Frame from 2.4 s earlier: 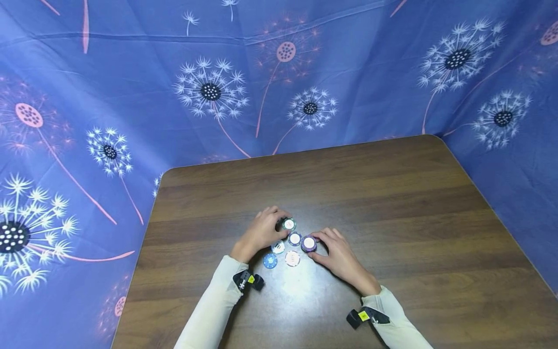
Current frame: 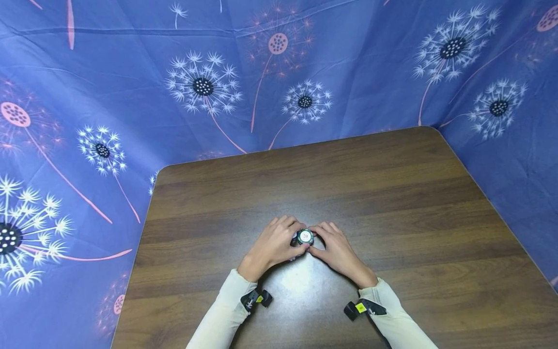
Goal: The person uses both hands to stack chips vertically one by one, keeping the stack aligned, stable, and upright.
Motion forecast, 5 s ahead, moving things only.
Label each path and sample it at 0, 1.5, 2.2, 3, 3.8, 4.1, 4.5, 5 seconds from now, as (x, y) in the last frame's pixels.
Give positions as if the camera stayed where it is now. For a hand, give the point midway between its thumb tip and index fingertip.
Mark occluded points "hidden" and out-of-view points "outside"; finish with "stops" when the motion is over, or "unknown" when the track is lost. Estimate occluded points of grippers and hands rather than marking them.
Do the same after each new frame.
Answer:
white poker chip marked 10: hidden (275, 241) (276, 239) (291, 234) (304, 236) stops
left hand: (312, 239) (280, 241) (280, 241) (297, 237) (312, 238) (312, 239) (314, 238) (290, 235)

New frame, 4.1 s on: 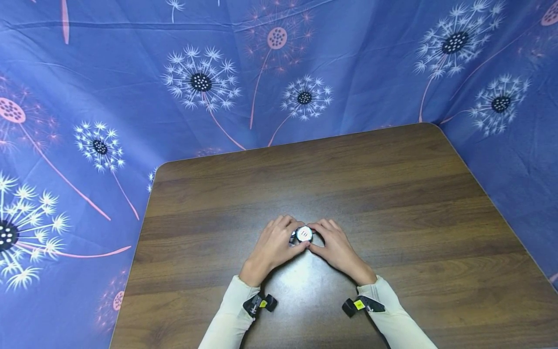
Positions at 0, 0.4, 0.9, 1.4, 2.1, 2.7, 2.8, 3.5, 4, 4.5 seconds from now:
light blue poker chip: hidden hidden hidden (266, 252) (266, 252) (265, 252) (266, 250) (284, 236) (300, 233) (304, 235)
left hand: (312, 236) (313, 236) (289, 232) (273, 248) (271, 254) (271, 254) (272, 250) (292, 238) (307, 236) (310, 237)

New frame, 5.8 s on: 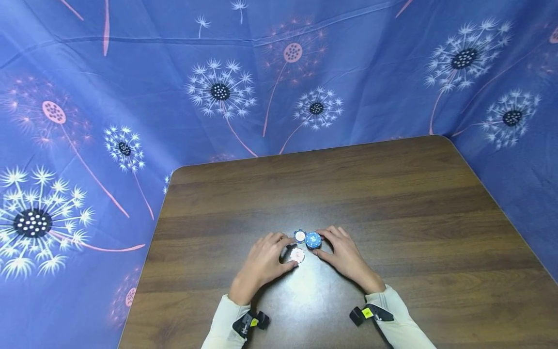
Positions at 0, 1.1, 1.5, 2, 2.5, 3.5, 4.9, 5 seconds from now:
white and pink poker chip: (297, 256) (295, 254) (296, 248) (307, 238) (313, 238) stops
left hand: (301, 254) (300, 257) (300, 250) (311, 242) (318, 242) (316, 239) (304, 237) (303, 236)

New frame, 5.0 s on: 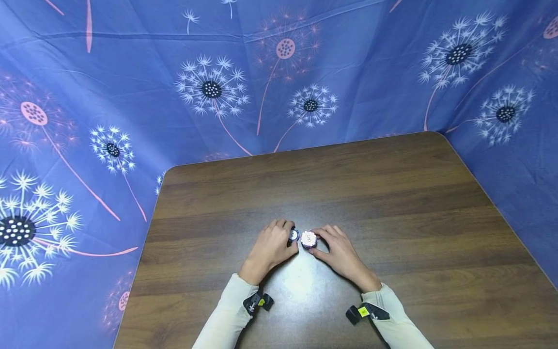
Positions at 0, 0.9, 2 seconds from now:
navy poker chip with white center: (293, 236) (304, 236) (309, 238)
left hand: (298, 235) (311, 237) (316, 241)

